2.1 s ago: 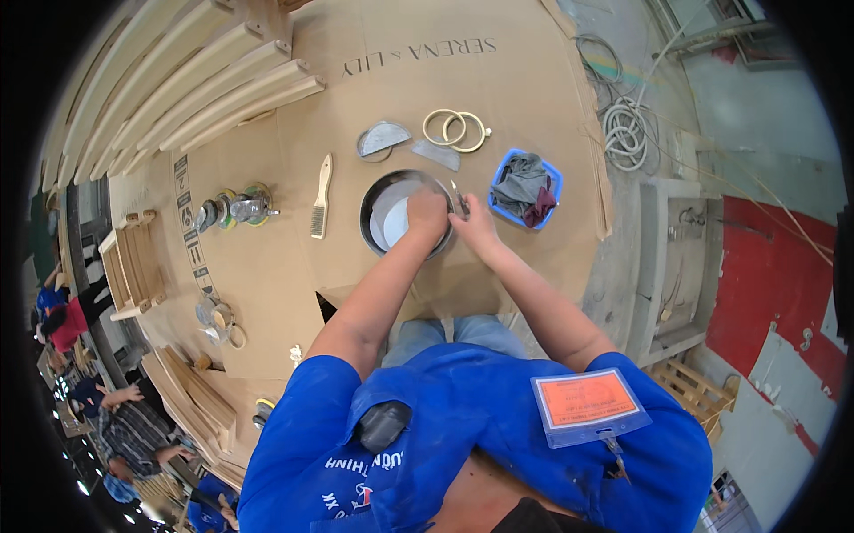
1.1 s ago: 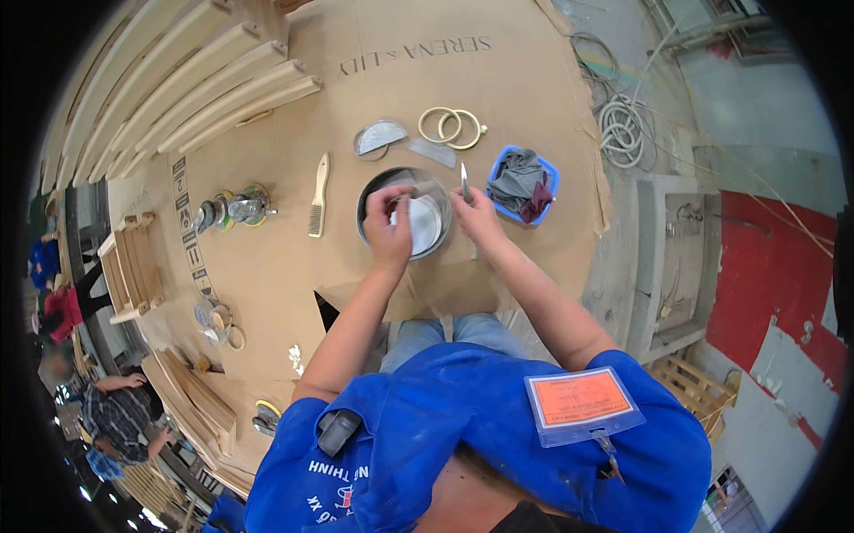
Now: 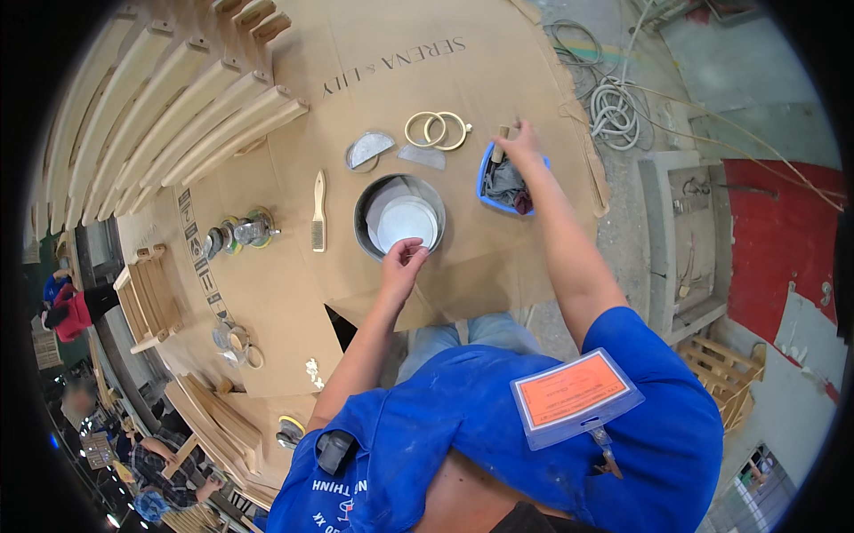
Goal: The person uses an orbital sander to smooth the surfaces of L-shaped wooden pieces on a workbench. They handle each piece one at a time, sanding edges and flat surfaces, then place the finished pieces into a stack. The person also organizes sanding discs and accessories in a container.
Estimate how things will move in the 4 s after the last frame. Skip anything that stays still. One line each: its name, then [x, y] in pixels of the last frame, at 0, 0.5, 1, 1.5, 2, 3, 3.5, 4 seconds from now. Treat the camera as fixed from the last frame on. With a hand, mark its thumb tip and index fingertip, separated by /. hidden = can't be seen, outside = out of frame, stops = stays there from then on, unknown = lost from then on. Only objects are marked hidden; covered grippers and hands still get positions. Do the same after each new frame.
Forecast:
blue plastic basket of rags: [508, 181] [513, 177] [449, 194] [392, 226] [397, 221] stops
small dark metal knife: hidden hidden hidden hidden [422, 146] [448, 149] hidden hidden
left hand: [423, 249]/[419, 241] [411, 237]/[408, 214] [354, 238]/[347, 231] [368, 249]/[359, 240] [388, 249]/[370, 237] [397, 248]/[396, 247] [375, 277]/[373, 273] [371, 299]/[374, 293]
right hand: [501, 139]/[519, 127] [542, 177]/[544, 182] [495, 186]/[493, 184] [428, 215]/[438, 208] [424, 163]/[422, 165] [437, 165]/[452, 156] [443, 164]/[454, 157] [435, 161]/[452, 146]

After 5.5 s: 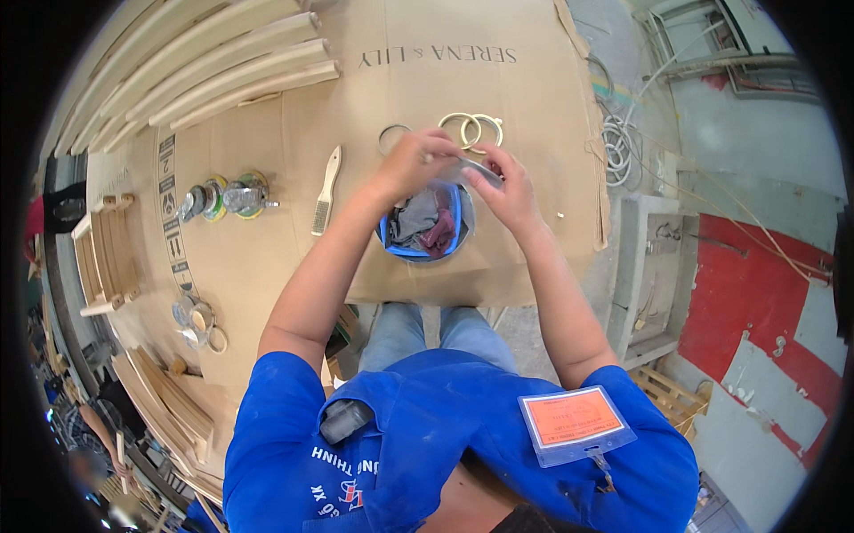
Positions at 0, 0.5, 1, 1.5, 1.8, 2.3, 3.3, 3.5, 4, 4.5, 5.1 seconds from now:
wooden-handled wire brush: [327, 191] [327, 191] [327, 191] [327, 191] [327, 191] [330, 185] [405, 173] [409, 169] [421, 162] [423, 169] [423, 169]
pair of cream masking tape rolls: [471, 132] [471, 132] [471, 132] [470, 130] [472, 137] [434, 206] [431, 208] [431, 209] stops
thin brown tape ring: [395, 140] [397, 142] [374, 140] [428, 204] [432, 198] hidden hidden hidden hidden hidden hidden
light gray half-round sandpaper: [447, 167] [468, 205] [470, 212] [471, 218] [471, 218] hidden hidden hidden hidden hidden hidden
gray folded sandpaper piece: [478, 172] [470, 202] [470, 211] [471, 218] [471, 218] hidden hidden hidden hidden hidden hidden
left hand: [447, 157]/[454, 151] [378, 159]/[380, 140] [380, 172]/[373, 167] [419, 233]/[414, 210] [381, 254]/[366, 232] [338, 222]/[312, 205] [382, 174]/[345, 112] [402, 166]/[376, 108] [413, 167]/[382, 133] [372, 354]/[357, 342] [419, 404]/[417, 395]
right hand: [471, 176]/[480, 150] [480, 211]/[478, 207] [471, 220]/[471, 221] [483, 145]/[478, 136] [483, 151]/[481, 145] [450, 232]/[451, 217] [426, 240]/[433, 229] [427, 240]/[434, 226] [457, 238]/[450, 206] [477, 315]/[468, 296] [485, 351]/[476, 337]

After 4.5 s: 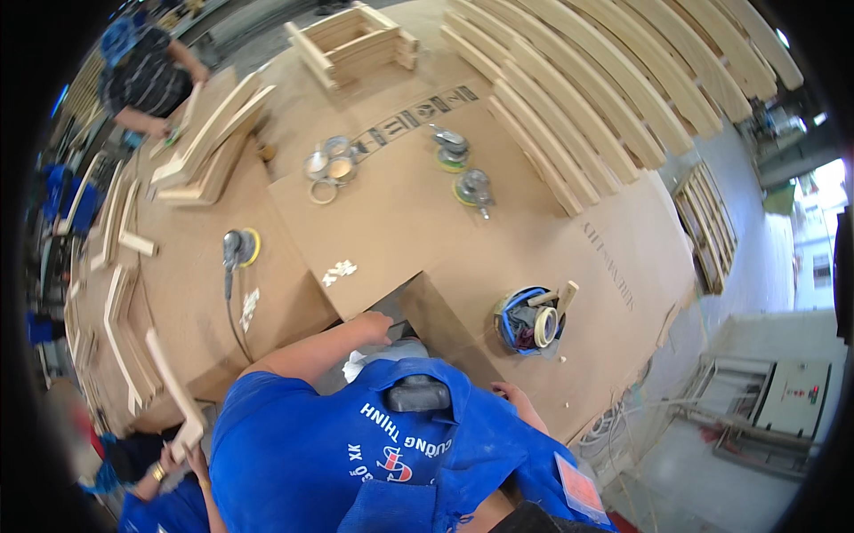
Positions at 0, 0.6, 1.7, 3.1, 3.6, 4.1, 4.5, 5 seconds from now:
left hand: [390, 345]/[387, 327] [364, 407]/[361, 402] [305, 403]/[294, 388] [223, 340]/[222, 333] [306, 411]/[303, 406] [331, 424]/[329, 420] stops
right hand: [490, 399]/[493, 385] [468, 423]/[467, 411] [415, 388]/[419, 375] [294, 340]/[295, 351] [373, 318]/[376, 308] [381, 311]/[382, 301] [381, 306]/[384, 298] unknown

